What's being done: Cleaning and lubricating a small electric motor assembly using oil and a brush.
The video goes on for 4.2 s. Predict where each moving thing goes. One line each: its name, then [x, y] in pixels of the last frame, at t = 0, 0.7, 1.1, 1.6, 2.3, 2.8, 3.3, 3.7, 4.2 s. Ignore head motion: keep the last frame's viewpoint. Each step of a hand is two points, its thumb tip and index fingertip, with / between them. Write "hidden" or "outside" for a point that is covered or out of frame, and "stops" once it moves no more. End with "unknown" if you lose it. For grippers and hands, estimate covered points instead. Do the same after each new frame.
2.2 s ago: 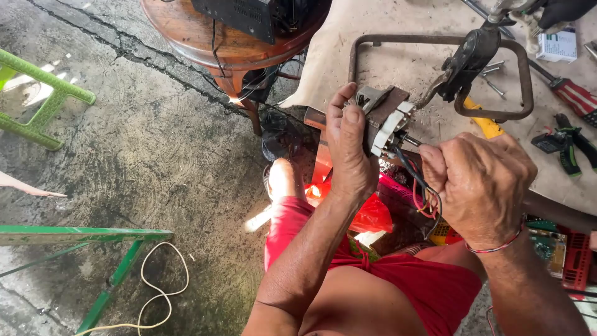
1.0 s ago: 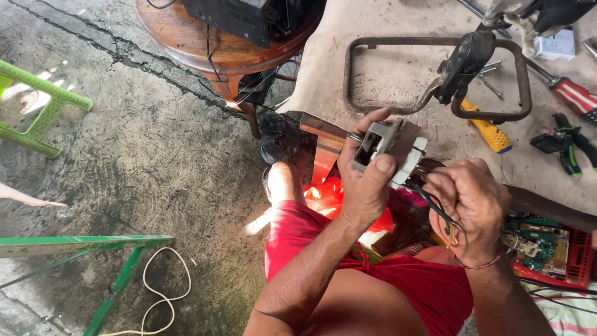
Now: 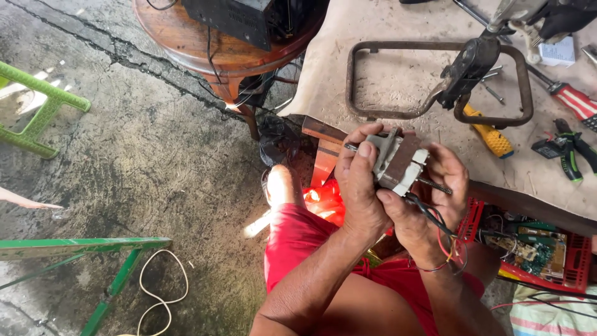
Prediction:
metal motor bracket with rotor and shaft: [384, 155] [344, 139] [329, 136] [309, 146] [427, 182] [431, 185] [417, 177] [425, 179] [428, 165]
motor stator with coils and wires: [404, 165] [481, 165] [402, 113] [383, 81] [389, 80] stops
left hand: [370, 145]/[378, 129] [306, 119]/[348, 118] [298, 138]/[326, 119] [283, 158]/[305, 114] [426, 210]/[430, 146] [433, 216]/[434, 148] [417, 205]/[412, 141] [429, 204]/[425, 146] [423, 180]/[423, 134]
right hand: [385, 192]/[433, 147] [464, 190]/[530, 147] [377, 137]/[415, 85] [378, 85]/[409, 47] [460, 219]/[445, 221] [459, 215]/[471, 209] [456, 208]/[455, 205] [449, 214]/[459, 208] [477, 209]/[474, 198]

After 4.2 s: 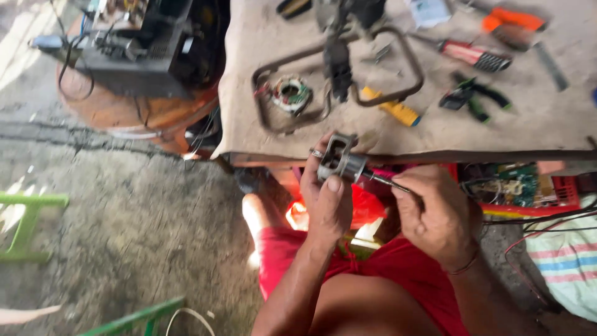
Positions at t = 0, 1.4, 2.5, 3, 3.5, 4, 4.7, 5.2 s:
metal motor bracket with rotor and shaft: [342, 161] [329, 168] [322, 175] [326, 181] [342, 183] [344, 183] [254, 130] [268, 146]
left hand: [336, 179]/[333, 134] [319, 190]/[324, 145] [320, 200]/[316, 155] [328, 205]/[319, 161] [351, 207]/[324, 159] [354, 204]/[326, 156] [253, 125]/[232, 113] [257, 149]/[238, 135]
right hand: [397, 186]/[392, 176] [371, 186]/[377, 178] [371, 196]/[376, 189] [368, 202]/[374, 199] [379, 196]/[377, 194] [376, 200]/[390, 213] outside outside

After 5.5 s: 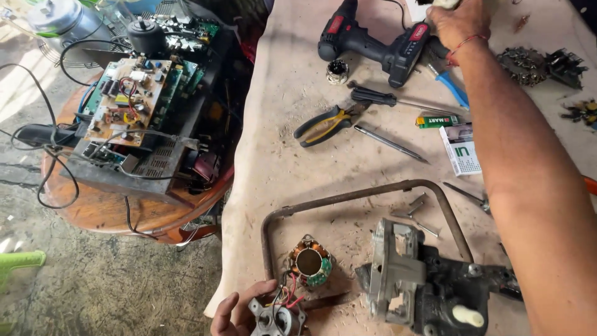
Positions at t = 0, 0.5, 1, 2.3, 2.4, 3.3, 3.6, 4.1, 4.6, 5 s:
metal motor bracket with rotor and shaft: [276, 320] [271, 316] outside outside outside outside outside outside outside outside
oil bottle with pink nozzle: [445, 4] outside outside outside outside outside outside outside outside outside
left hand: [269, 331]/[236, 292] [296, 328]/[232, 296] outside outside outside outside outside outside outside outside
right hand: [426, 13]/[445, 5] outside outside outside outside outside outside outside outside outside

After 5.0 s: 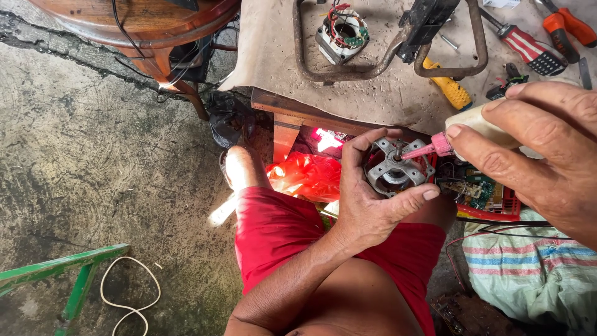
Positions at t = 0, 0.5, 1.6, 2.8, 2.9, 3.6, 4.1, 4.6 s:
metal motor bracket with rotor and shaft: [398, 167] [400, 167] [425, 159] [434, 171] [432, 172] [416, 160] [404, 154] [408, 161]
oil bottle with pink nozzle: [480, 131] [483, 136] outside outside outside outside hidden hidden
left hand: [430, 194]/[388, 136] [435, 194]/[389, 136] [461, 187]/[410, 124] [477, 192]/[434, 143] [467, 193]/[431, 143] [397, 168]/[411, 136] [370, 156]/[406, 132] [391, 173]/[406, 136]

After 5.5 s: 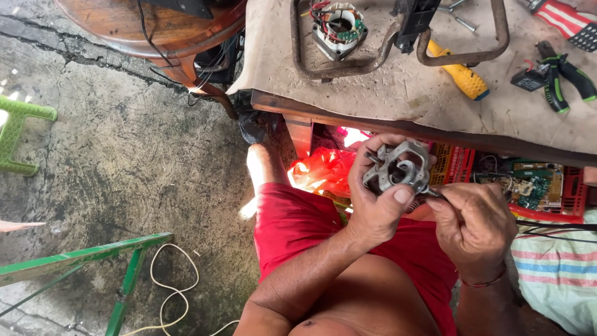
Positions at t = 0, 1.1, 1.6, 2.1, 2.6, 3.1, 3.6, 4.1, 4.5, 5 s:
metal motor bracket with rotor and shaft: [398, 171] [404, 175] [390, 161] [389, 161] [393, 163] [379, 158] [400, 154] [410, 157] stops
oil bottle with pink nozzle: outside outside outside outside outside outside outside [474, 122] [448, 126] [448, 126]
left hand: [408, 190]/[402, 141] [420, 194]/[402, 146] [378, 170]/[389, 136] [373, 161]/[393, 137] [370, 160]/[393, 136] [348, 149]/[380, 133] [366, 135]/[397, 132] [372, 137]/[410, 135] [366, 141]/[402, 135] [367, 140]/[403, 134]
right hand: [433, 196]/[441, 190] [440, 198]/[439, 195] [425, 206]/[446, 191] [425, 202]/[436, 188] [443, 198]/[437, 205] outside outside [489, 121]/[471, 94] [458, 107]/[442, 111] [450, 111]/[438, 113]

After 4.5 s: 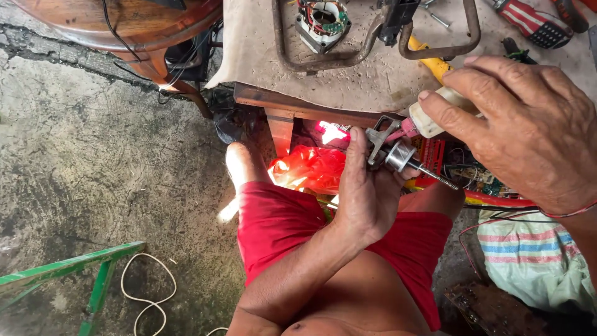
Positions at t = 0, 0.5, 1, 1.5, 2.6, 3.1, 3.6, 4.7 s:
metal motor bracket with rotor and shaft: [393, 148] [394, 148] [395, 148] [398, 149] [398, 151] [391, 176] [380, 153] [347, 149]
oil bottle with pink nozzle: [441, 110] [441, 110] [444, 111] [449, 112] [456, 118] outside [565, 68] hidden
left hand: [354, 131]/[389, 125] [355, 130]/[389, 124] [357, 130]/[396, 125] [360, 129]/[401, 125] [361, 129]/[411, 136] [353, 157]/[404, 176] [339, 143]/[407, 146] [313, 143]/[371, 139]
right hand: [442, 96]/[428, 99] [436, 99]/[425, 101] [439, 107]/[425, 103] [446, 112]/[430, 101] [455, 120]/[453, 90] outside [519, 144]/[497, 130] [381, 150]/[386, 115]

